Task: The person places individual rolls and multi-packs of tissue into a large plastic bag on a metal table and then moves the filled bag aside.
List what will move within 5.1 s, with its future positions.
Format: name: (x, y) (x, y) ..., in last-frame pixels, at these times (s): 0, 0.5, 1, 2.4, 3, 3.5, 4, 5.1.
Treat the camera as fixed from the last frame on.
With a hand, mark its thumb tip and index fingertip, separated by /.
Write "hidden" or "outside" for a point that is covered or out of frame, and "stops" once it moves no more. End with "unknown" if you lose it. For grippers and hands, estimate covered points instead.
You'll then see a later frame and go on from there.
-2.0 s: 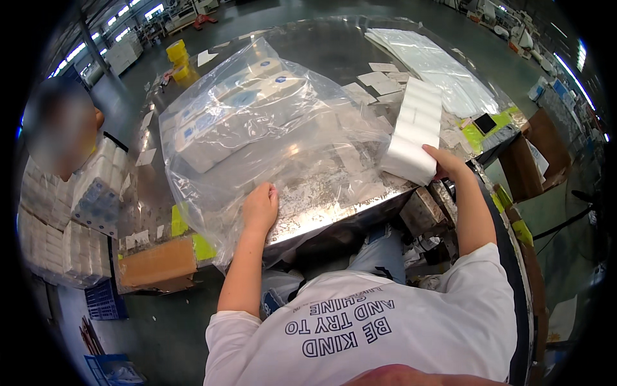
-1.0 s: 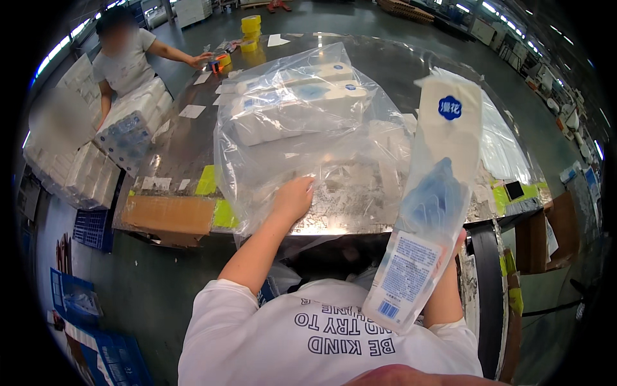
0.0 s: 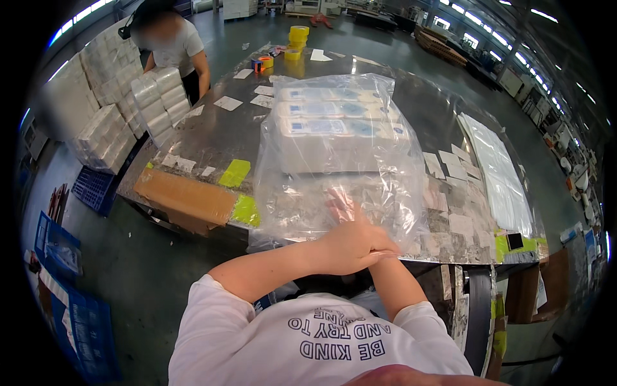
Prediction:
large clear plastic bag: (337, 159) (335, 155) (343, 164) (352, 168) (350, 168) (350, 168) (346, 166) (339, 164)
left hand: (387, 254)/(394, 251) (334, 181)/(339, 174) (327, 187)/(334, 181) (327, 193)/(329, 192) (326, 192)/(328, 191) (326, 192)/(328, 191) (328, 191)/(329, 190) (332, 192)/(333, 191)
right hand: (340, 205)/(332, 191) (361, 245)/(366, 225) (415, 215)/(439, 198) (415, 230)/(419, 218) (410, 234)/(411, 227) (411, 235)/(411, 233) (411, 236)/(411, 235) (414, 238)/(415, 238)

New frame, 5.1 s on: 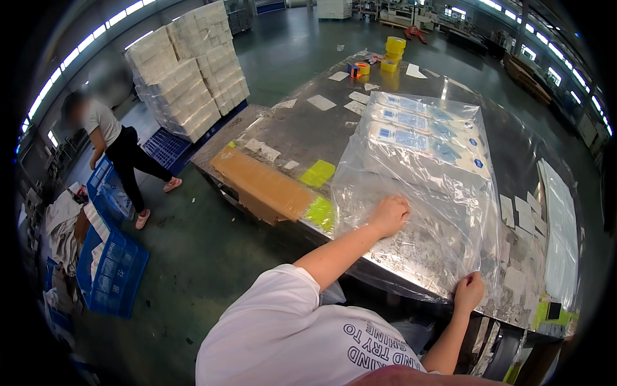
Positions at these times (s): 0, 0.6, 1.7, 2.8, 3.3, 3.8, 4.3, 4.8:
large clear plastic bag: (419, 188) (422, 192) (421, 192) (431, 192) (434, 199) (408, 178) stops
unsealed tissue multi-pack: hidden hidden (504, 376) (530, 287) (524, 278) (523, 265) (525, 256) (491, 265)
left hand: (406, 214)/(406, 213) (403, 213)/(405, 211) (403, 212)/(404, 211) (399, 212)/(401, 210) (396, 216)/(403, 208) (493, 303)/(511, 289) (496, 263)/(497, 259) (466, 308)/(465, 303)
right hand: (468, 280)/(469, 280) (467, 279)/(466, 279) (466, 279)/(467, 278) (538, 307)/(545, 311) (529, 309)/(538, 310) (522, 299)/(526, 295) (474, 298)/(474, 294) (452, 309)/(445, 307)

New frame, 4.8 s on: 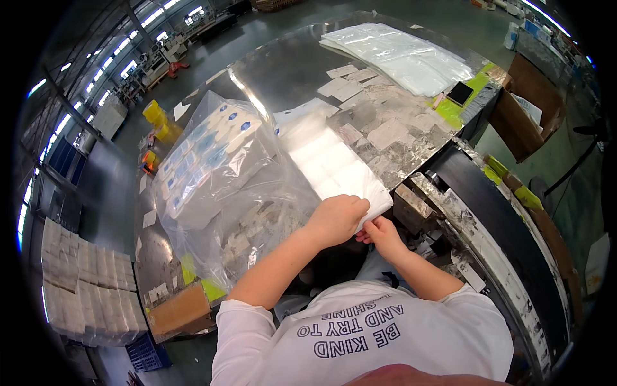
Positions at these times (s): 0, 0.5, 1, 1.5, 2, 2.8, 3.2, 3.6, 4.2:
unsealed tissue multi-pack: (335, 169) (316, 168) (313, 180) (310, 167) (311, 207) (229, 385) outside hidden hidden
left hand: (361, 216)/(355, 215) (341, 225)/(336, 225) (307, 242)/(296, 231) (307, 225)/(305, 231) (276, 244)/(274, 249) (247, 372)/(260, 380) outside unknown
right hand: (364, 222)/(360, 226) (340, 229)/(337, 235) (359, 221)/(363, 205) (353, 210)/(357, 213) (358, 242)/(369, 250) (250, 313)/(266, 318) (234, 312)/(246, 317) (275, 303)/(285, 308) (290, 306)/(298, 308)

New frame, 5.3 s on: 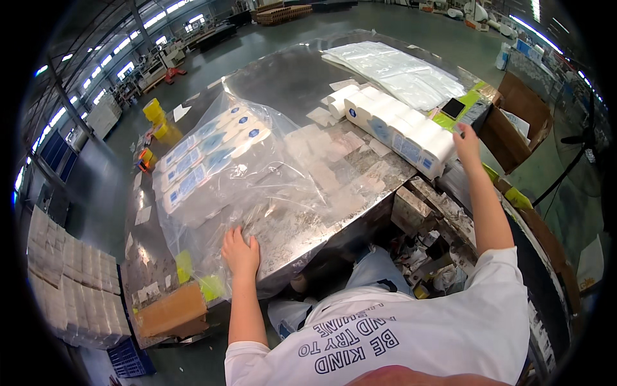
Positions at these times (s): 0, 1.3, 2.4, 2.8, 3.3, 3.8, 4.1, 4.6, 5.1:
large clear plastic bag: (241, 188) (242, 191) (226, 186) (208, 188) (218, 195) (242, 183) (250, 188) (241, 188) (241, 188)
tissue multi-pack with blue label: (400, 130) (369, 149) (297, 286) (294, 210) (238, 187) (237, 188) (237, 190) (230, 189) (230, 189)
left hand: (253, 240)/(238, 227) (249, 240)/(235, 228) (185, 196)/(198, 191) (196, 259)/(205, 243) (198, 285)/(196, 274) (272, 220)/(271, 209) (274, 224)/(271, 211) (274, 234)/(272, 216) (276, 226)/(275, 209)
right hand: (450, 135)/(453, 131) (397, 194)/(398, 191) (350, 235)/(325, 228) (294, 212)/(277, 214) (270, 242)/(259, 226) (336, 223)/(326, 230) (337, 99)/(338, 96) (324, 93)/(330, 88) (328, 101)/(335, 98)

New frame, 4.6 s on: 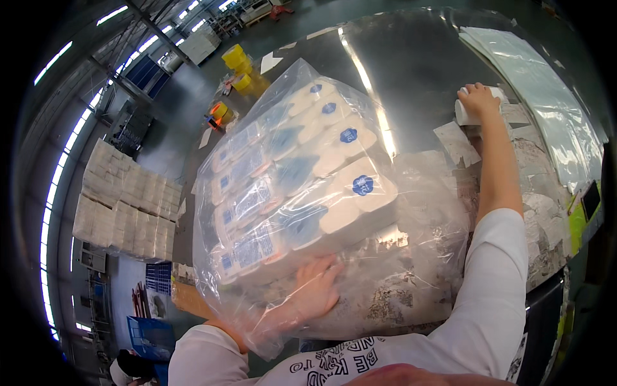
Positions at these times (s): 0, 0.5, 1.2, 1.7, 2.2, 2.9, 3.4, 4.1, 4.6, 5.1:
white tissue roll: (472, 112) (477, 130) (428, 311) (443, 302) (403, 349) (309, 354) (302, 354) outside hidden hidden
white tissue roll: (485, 96) (487, 116) (445, 261) (438, 274) (343, 338) (251, 385) outside hidden hidden hidden
left hand: (334, 289)/(341, 266) (340, 280)/(348, 258) (358, 276)/(362, 261) (427, 301)/(423, 275) (316, 352)/(351, 340) (240, 384)/(243, 381) (247, 368)/(238, 349) outside (310, 351)/(313, 342) (315, 377)/(313, 373)
right hand: (461, 95)/(468, 88) (464, 109)/(472, 105) (414, 301)/(417, 280) (443, 307)/(481, 289) (404, 359)/(414, 312) (288, 357)/(286, 333) (282, 357)/(282, 331) (325, 350)/(316, 336) (365, 334)/(360, 325) (381, 356)/(377, 347)

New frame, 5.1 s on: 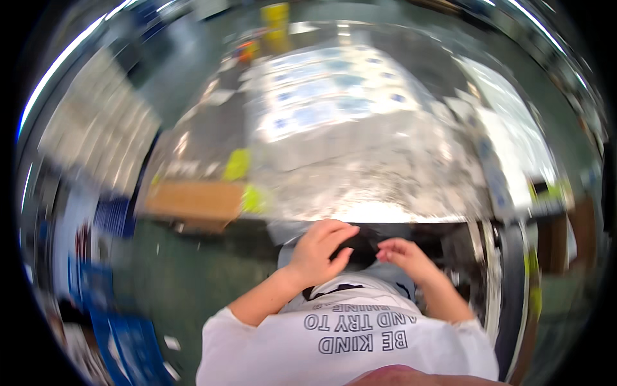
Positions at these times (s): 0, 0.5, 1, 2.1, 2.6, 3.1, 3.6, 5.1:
large clear plastic bag: (333, 125) (333, 125) (340, 124) (336, 125) (346, 122) (349, 124) (349, 129) (351, 134)
tissue multi-pack with blue label: (501, 169) (504, 167) (490, 156) (471, 209) (367, 265) (429, 203) (363, 148) (363, 148)
tissue multi-pack with blue label: hidden hidden hidden (515, 364) (515, 364) (515, 364) (515, 364) (469, 192)
left hand: (347, 251)/(354, 233) (333, 205)/(331, 175) (328, 205)/(325, 181) (328, 189)/(325, 188) (347, 177)/(354, 161) (344, 176)/(356, 166) (337, 170)/(345, 167) (345, 191)/(345, 189)
right hand: (389, 255)/(383, 247) (527, 212)/(531, 208) (484, 199)/(493, 193) (486, 237)/(462, 214) (411, 229)/(375, 220) (432, 208)/(407, 200) (372, 202)/(364, 189) (456, 247)/(460, 237)

